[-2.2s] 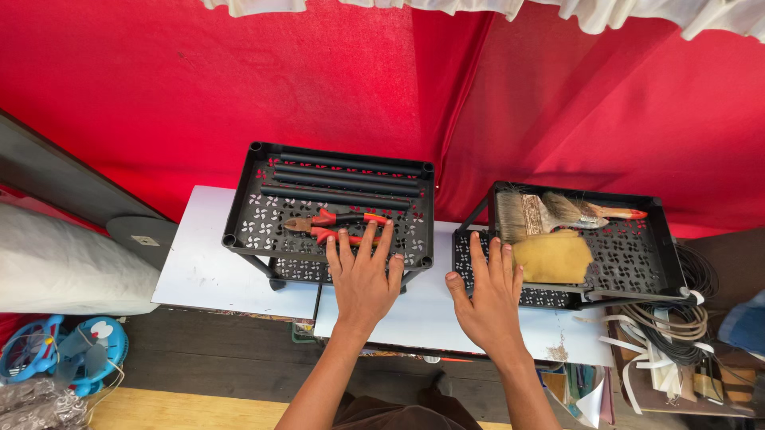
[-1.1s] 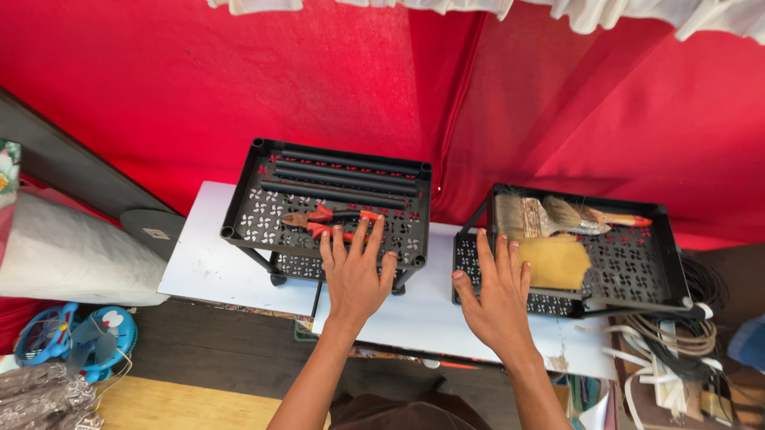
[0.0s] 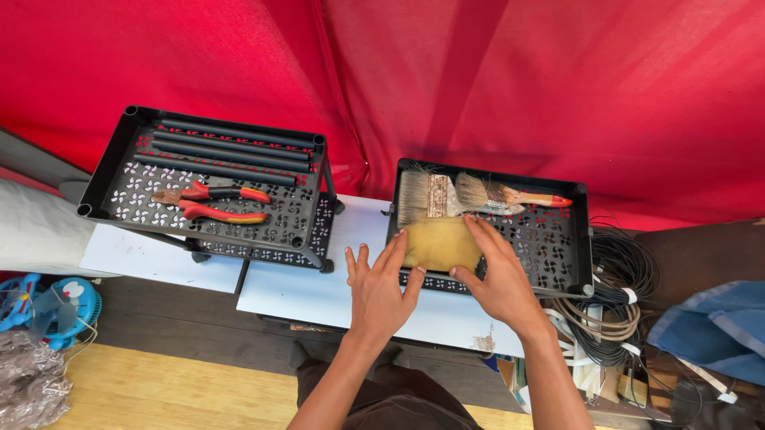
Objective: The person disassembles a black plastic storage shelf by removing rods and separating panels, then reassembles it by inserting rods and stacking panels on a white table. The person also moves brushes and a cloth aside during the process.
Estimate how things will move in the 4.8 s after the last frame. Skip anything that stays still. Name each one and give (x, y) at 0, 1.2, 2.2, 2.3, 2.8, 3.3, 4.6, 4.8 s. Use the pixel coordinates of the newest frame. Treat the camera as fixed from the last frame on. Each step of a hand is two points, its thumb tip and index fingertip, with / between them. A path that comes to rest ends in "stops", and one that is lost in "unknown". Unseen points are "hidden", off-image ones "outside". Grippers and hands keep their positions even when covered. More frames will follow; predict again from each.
yellow sponge cloth: (441, 244) (515, 255) stops
black plastic rod: (215, 170) (215, 170) (232, 175) (233, 164) (242, 165) (244, 179) (257, 185) (289, 202)
black plastic rod: (229, 155) (229, 155) (229, 155) (229, 156) (233, 154) (231, 165) (207, 166) (207, 166)
black plastic rod: (232, 145) (232, 145) (232, 145) (232, 151) (234, 149) (229, 155) (212, 151) (212, 151)
left hand: (421, 268)/(402, 230) (246, 228)/(237, 203) (149, 166)/(156, 156) (153, 153)/(160, 142) (158, 141)/(166, 131) (161, 162)/(167, 152) (168, 172)/(177, 161) (197, 191)/(208, 176)
right hand: (451, 273)/(468, 214) (370, 245)/(376, 204) (296, 189)/(299, 179) (300, 176)/(302, 163) (305, 167)/(309, 156) (303, 182)/(308, 170) (290, 192)/(291, 179) (329, 208)/(324, 192)

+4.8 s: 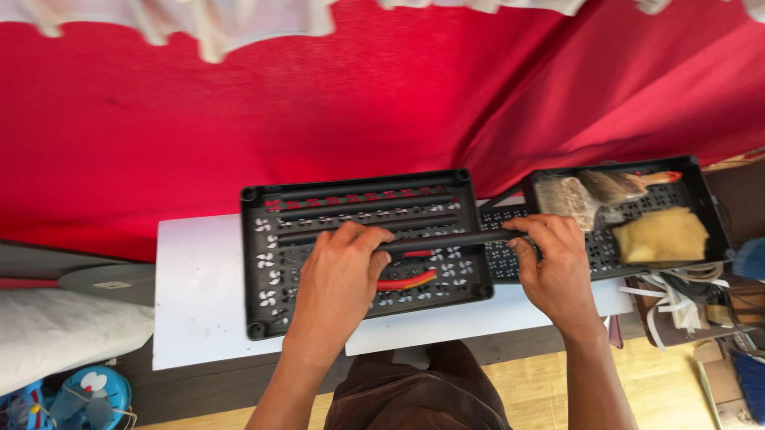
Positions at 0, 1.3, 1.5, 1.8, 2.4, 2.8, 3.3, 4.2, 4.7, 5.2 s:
black plastic rod: (447, 240) (634, 218) (626, 225) (642, 226) (633, 228) stops
black plastic rod: (368, 229) (368, 229) (368, 229) (368, 229) (368, 229) (368, 229) (366, 226) (498, 246) (643, 234) (636, 214)
left hand: (385, 257)/(387, 237) (586, 243)/(582, 238) (575, 245)/(572, 243) (592, 249)/(583, 242) (506, 274)/(487, 260) (327, 284)/(281, 266) (289, 243)/(275, 226) (402, 269)/(394, 255) (568, 266)/(556, 259) (570, 242)/(562, 234)
right hand: (514, 239)/(508, 225) (678, 205)/(670, 197) (682, 206)/(664, 204) (696, 192)/(682, 188) (573, 245)/(565, 222) (460, 246)/(458, 218) (440, 226)/(456, 201) (594, 243)/(595, 221) (721, 219)/(718, 203) (701, 198)/(695, 181)

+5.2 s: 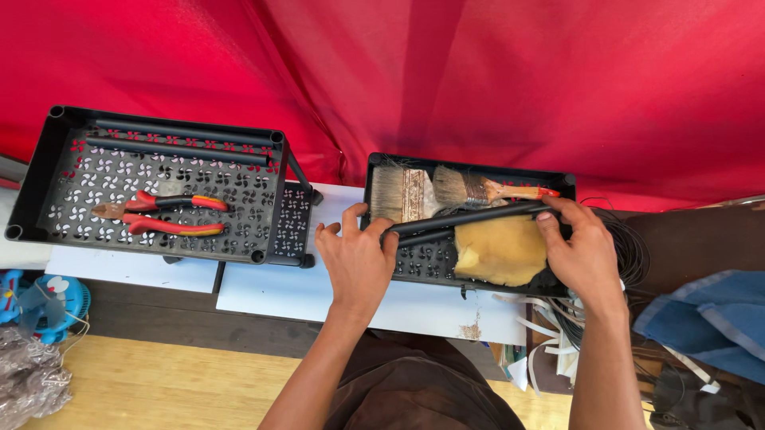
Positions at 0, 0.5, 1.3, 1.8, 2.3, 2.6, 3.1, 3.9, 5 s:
yellow sponge cloth: (500, 248) (500, 248) (500, 248) (500, 248) (500, 248) (500, 248) (500, 248) (505, 246) (428, 181)
black plastic rod: (177, 150) (177, 150) (177, 150) (177, 150) (178, 151) (180, 161) (293, 199) (461, 272) (477, 247)
left hand: (391, 232)/(387, 222) (391, 238)/(386, 230) (371, 241)/(361, 220) (180, 216)/(171, 204) (101, 161)/(98, 135) (91, 153)/(91, 137) (189, 198)/(188, 173) (379, 270)/(377, 256) (421, 259)/(415, 246)
right hand: (541, 215)/(549, 197) (534, 220)/(541, 201) (514, 211)/(528, 179) (330, 221)/(333, 191) (245, 171)/(246, 152) (256, 176)/(255, 162) (385, 219)/(383, 196) (541, 245)/(537, 222) (537, 250)/(530, 231)

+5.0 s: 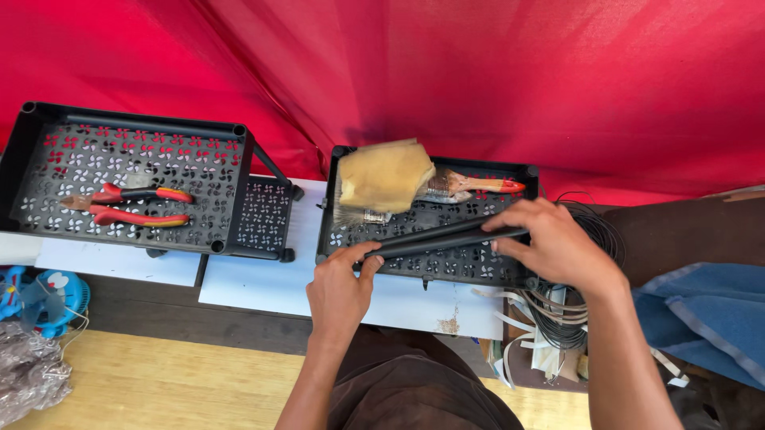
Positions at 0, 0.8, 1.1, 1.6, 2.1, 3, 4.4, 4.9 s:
black plastic rod: (438, 236) (437, 242) (431, 232) (431, 232) (431, 232) (431, 232) (451, 236) (448, 257)
black plastic rod: (435, 231) (437, 231) (430, 222) (430, 222) (430, 222) (430, 222) (447, 224) (448, 246)
black plastic rod: (440, 245) (439, 254) (429, 252) (450, 241) (450, 241) (450, 241) (453, 247) (446, 267)
black plastic rod: (151, 125) (151, 125) (151, 125) (151, 125) (161, 131) (228, 200) (455, 258) (445, 278)
left hand: (380, 257)/(376, 244) (381, 266)/(374, 253) (367, 257)/(360, 253) (177, 254)/(167, 232) (122, 166)/(83, 124) (116, 204)/(117, 188) (398, 269)/(398, 227) (389, 256)/(402, 235)
right hand: (494, 248)/(488, 229) (482, 251)/(487, 235) (472, 237)/(480, 230) (295, 251)/(296, 220) (204, 179)/(208, 139) (257, 200)/(250, 180) (505, 260)/(487, 205) (488, 272)/(488, 236)

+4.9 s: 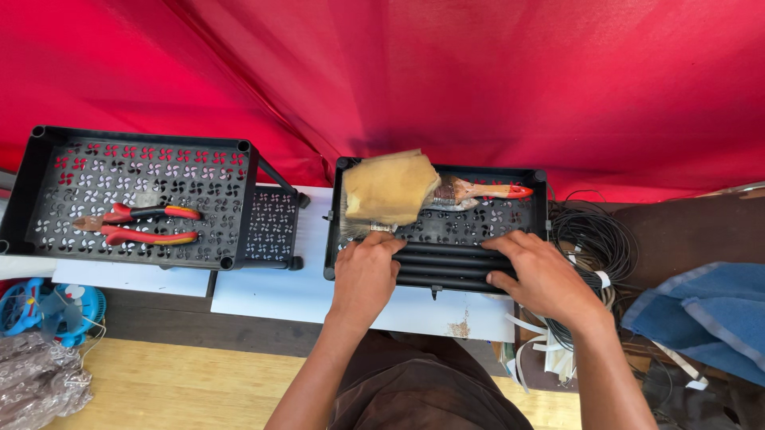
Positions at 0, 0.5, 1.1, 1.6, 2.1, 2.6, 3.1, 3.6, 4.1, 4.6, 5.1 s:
yellow sponge cloth: (390, 186) (390, 186) (364, 172) (397, 198) (392, 203) (392, 203) (392, 203) (392, 203) (401, 194) (260, 214) (88, 304)
paintbrush with red-tipped handle: (464, 190) (466, 190) (466, 195) (513, 231) (488, 265) (545, 340) (476, 338) (532, 270) (470, 223) (509, 224) (323, 317)
wide white-handled paintbrush: (381, 225) (381, 225) (381, 225) (381, 225) (381, 225) (381, 225) (381, 225) (381, 225) (408, 220) (379, 216) (165, 266)
left hand: (389, 265)/(402, 243) (410, 249)/(403, 234) (371, 206)/(345, 176) (427, 226)/(390, 194) (411, 266)/(404, 265) (355, 273)/(334, 230) (353, 278)/(332, 229) (363, 266)/(331, 213) (404, 234)/(379, 171) (269, 252)/(206, 202) (91, 344)/(7, 313)
right hand: (488, 278)/(488, 242) (492, 222)/(494, 192) (517, 208)/(516, 198) (566, 255)/(557, 247) (566, 269)/(545, 249) (525, 325)/(537, 298) (460, 324)/(473, 300) (515, 271)/(514, 262) (452, 227)/(458, 200) (477, 224)/(491, 203) (304, 293)/(315, 281)

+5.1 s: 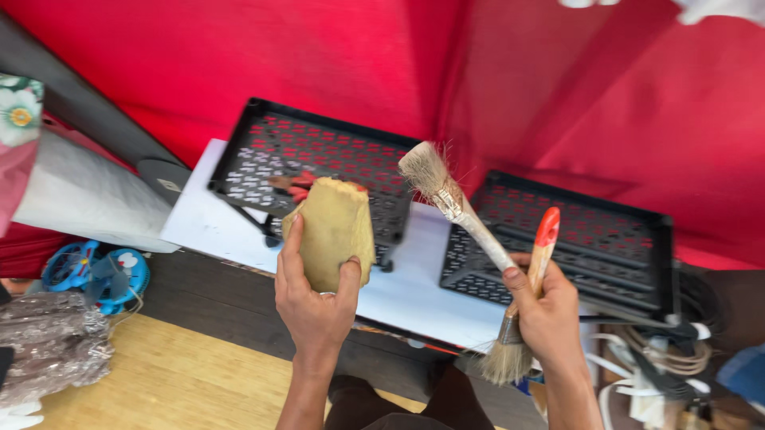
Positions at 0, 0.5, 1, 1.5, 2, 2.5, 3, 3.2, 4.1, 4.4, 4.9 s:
yellow sponge cloth: (332, 232) (166, 255) (185, 227) (212, 195) (218, 200) (206, 195) (195, 192) stops
red-handled cutting pliers: (301, 186) (301, 186) (301, 186) (301, 186) (301, 186) (301, 186) (301, 186) (324, 190) (147, 153) (215, 184) (233, 190)
paintbrush with red-tipped handle: (527, 293) (297, 309) (238, 264) (244, 236) (282, 213) (258, 206) (253, 198) stops
wide white-handled paintbrush: (454, 205) (239, 236) (217, 212) (239, 187) (233, 184) stops
left hand: (347, 263)/(299, 218) (168, 267)/(117, 247) (183, 234)/(150, 216) (210, 202)/(181, 179) (214, 208)/(189, 184) (206, 194)/(188, 173) (240, 201)/(236, 156) (254, 186)/(252, 156) (127, 150)/(128, 136) (190, 208)/(188, 181) (195, 216)/(198, 188)
right hand: (508, 268)/(509, 262) (271, 289)/(275, 290) (221, 245)/(232, 251) (229, 221)/(244, 228) (267, 205)/(289, 196) (236, 209)/(254, 202) (315, 209)/(325, 180) (341, 222)/(342, 171) (123, 182)/(168, 157) (195, 198)/(228, 191) (217, 205)/(246, 195)

